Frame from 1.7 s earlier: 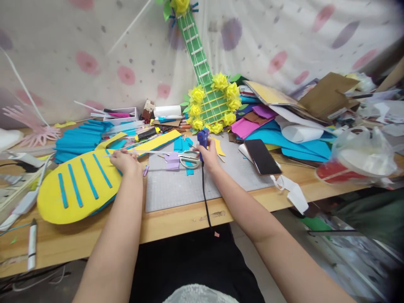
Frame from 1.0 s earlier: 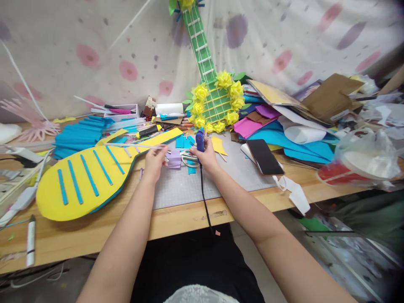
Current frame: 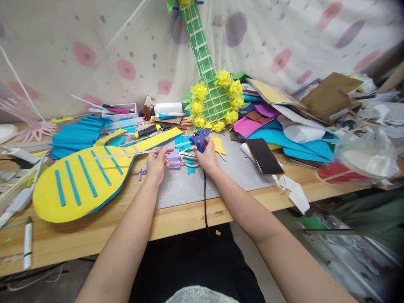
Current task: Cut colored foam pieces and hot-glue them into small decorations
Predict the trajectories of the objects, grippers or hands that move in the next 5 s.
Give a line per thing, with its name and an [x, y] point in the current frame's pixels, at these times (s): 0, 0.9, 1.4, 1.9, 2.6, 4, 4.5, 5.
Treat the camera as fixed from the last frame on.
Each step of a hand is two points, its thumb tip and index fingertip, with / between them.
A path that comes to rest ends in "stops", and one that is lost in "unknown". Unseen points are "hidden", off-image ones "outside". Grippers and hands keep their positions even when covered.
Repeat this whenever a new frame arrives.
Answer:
blue hot glue gun: [200, 140] [203, 135] [216, 133] [204, 137] [195, 150] stops
long translucent glue stick: [140, 152] [146, 168] [203, 171] [286, 164] [236, 138] stops
left hand: [168, 147]/[165, 149] [177, 150]/[175, 150] [174, 153]/[169, 150] [168, 148]/[169, 145] [167, 148]/[167, 149] [170, 149]/[172, 151] stops
right hand: [195, 149]/[202, 139] [200, 146]/[206, 136] [208, 135]/[214, 134] [202, 142]/[201, 142] [193, 151]/[195, 161] [192, 151]/[199, 161] stops

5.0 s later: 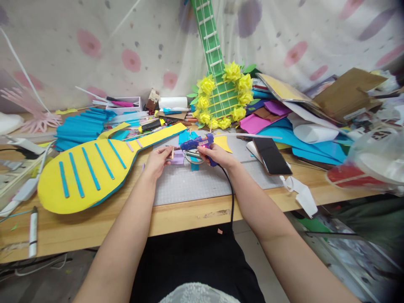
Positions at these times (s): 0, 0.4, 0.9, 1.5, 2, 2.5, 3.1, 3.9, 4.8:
blue hot glue gun: [199, 145] [198, 147] [198, 148] [224, 133] [228, 134] [235, 140] stops
long translucent glue stick: [249, 135] [246, 133] [246, 132] [273, 136] [295, 160] [318, 166] [314, 167] [316, 172] [316, 172]
short wooden stick: [173, 154] [171, 153] [171, 152] [166, 149] [164, 147] [164, 147] [161, 147] [159, 146] [172, 152]
light purple foam piece: [179, 157] [179, 157] [179, 157] [179, 157] [179, 157] [179, 157] [179, 157] [169, 153] [176, 151]
left hand: [175, 146]/[176, 149] [174, 145]/[175, 147] [172, 144]/[173, 146] [166, 140]/[167, 142] [162, 139]/[164, 142] [162, 140]/[163, 142] [160, 139]/[161, 141] [158, 137]/[160, 141] [172, 145]/[173, 146]
right hand: [197, 147]/[205, 158] [197, 151]/[205, 161] [196, 152]/[205, 162] [220, 137]/[218, 141] [222, 137]/[224, 137] [228, 143]/[231, 144] [232, 154]/[244, 146] [175, 148]/[174, 147] [181, 146]/[183, 147]

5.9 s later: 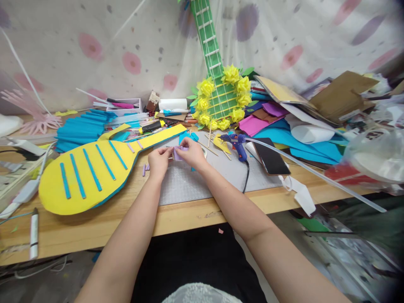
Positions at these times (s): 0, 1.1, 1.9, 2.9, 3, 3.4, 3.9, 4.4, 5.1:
light purple foam piece: [179, 153] [183, 152] [184, 152] [177, 141] [177, 141] [174, 142] [178, 141] [179, 141] [170, 143]
left hand: [175, 147]/[173, 148] [179, 149]/[175, 146] [182, 151]/[167, 150] [176, 145]/[173, 144] [176, 146]/[172, 144] [174, 144]/[171, 145] [158, 140]/[155, 145] [177, 145]/[175, 144] [169, 144]/[167, 145]
right hand: [176, 149]/[180, 149] [182, 147]/[187, 147] [180, 148]/[185, 147] [176, 144]/[186, 138] [175, 145]/[186, 138] [173, 146]/[183, 139] [178, 144]/[187, 138] [178, 145]/[187, 140] [221, 156]/[233, 161]

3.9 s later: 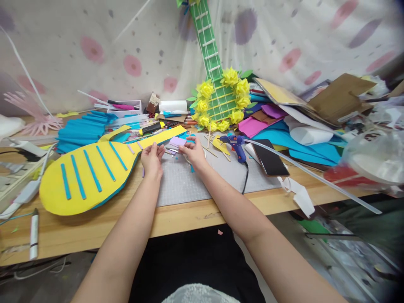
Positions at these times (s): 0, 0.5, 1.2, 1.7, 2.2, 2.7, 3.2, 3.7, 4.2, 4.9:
blue hot glue gun: [235, 143] [235, 143] [235, 143] [235, 144] [227, 140] [231, 136] [231, 135] [198, 145] [205, 143] [199, 146]
long translucent glue stick: [312, 173] [312, 173] [312, 173] [333, 161] [329, 132] [316, 166] [310, 150] [273, 143] [256, 144] [259, 143]
light purple foam piece: [178, 142] [179, 143] [170, 144] stops
left hand: [158, 141]/[156, 146] [177, 146]/[175, 145] [169, 145]/[167, 146] [169, 145]/[168, 147] [170, 146]/[169, 147] [173, 146]/[171, 147] [174, 146]/[172, 147] [172, 145]/[171, 146] stops
right hand: [177, 145]/[187, 140] [178, 146]/[187, 141] [221, 158]/[232, 162] [258, 134]/[258, 139] [240, 131]/[244, 134] [224, 139]/[226, 140] [224, 135]/[224, 139] [193, 149]/[199, 156] [198, 146]/[203, 155] [194, 150]/[199, 157]

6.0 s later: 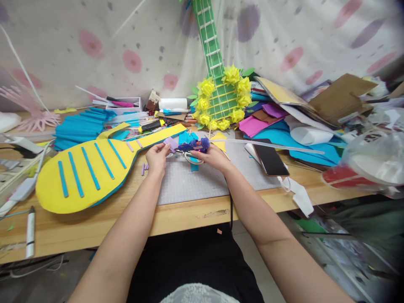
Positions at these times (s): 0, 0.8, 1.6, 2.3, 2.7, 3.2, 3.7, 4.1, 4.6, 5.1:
blue hot glue gun: [196, 147] [198, 144] [222, 141] [236, 140] stops
long translucent glue stick: [268, 144] [269, 146] [296, 160] [309, 168] [311, 171] stops
light purple foam piece: [171, 144] [172, 143] [173, 143] [168, 142] [168, 143] [168, 142] [171, 140] [164, 140] [161, 138] [160, 138]
left hand: [170, 144]/[167, 144] [178, 145]/[174, 146] [173, 143]/[168, 145] [168, 141]/[165, 144] [167, 140]/[164, 144] [168, 141]/[163, 145] [170, 142]/[166, 143] [162, 142]/[161, 142] [159, 141]/[157, 141] [158, 141]/[156, 141]

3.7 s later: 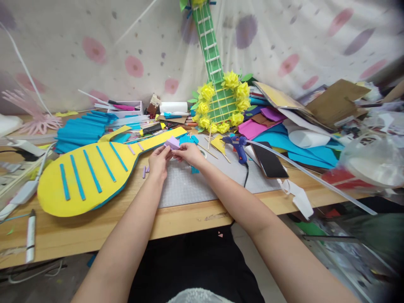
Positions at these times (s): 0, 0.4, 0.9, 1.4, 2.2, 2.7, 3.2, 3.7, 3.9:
light purple foam piece: [172, 143] [165, 143] [162, 141] [162, 141] [167, 143] stops
white-handled scissors: [201, 153] [191, 155] [191, 154] [192, 155] [184, 153] stops
left hand: [171, 145]/[168, 146] [164, 145]/[162, 145] [161, 144]/[159, 144] [160, 144]/[158, 144] [164, 145]/[162, 145] stops
right hand: [170, 151]/[176, 153] [194, 161]/[195, 153] [196, 156]/[201, 157] [192, 164]/[197, 164] [181, 159]/[188, 162] [181, 160]/[189, 161] [183, 162]/[191, 162] stops

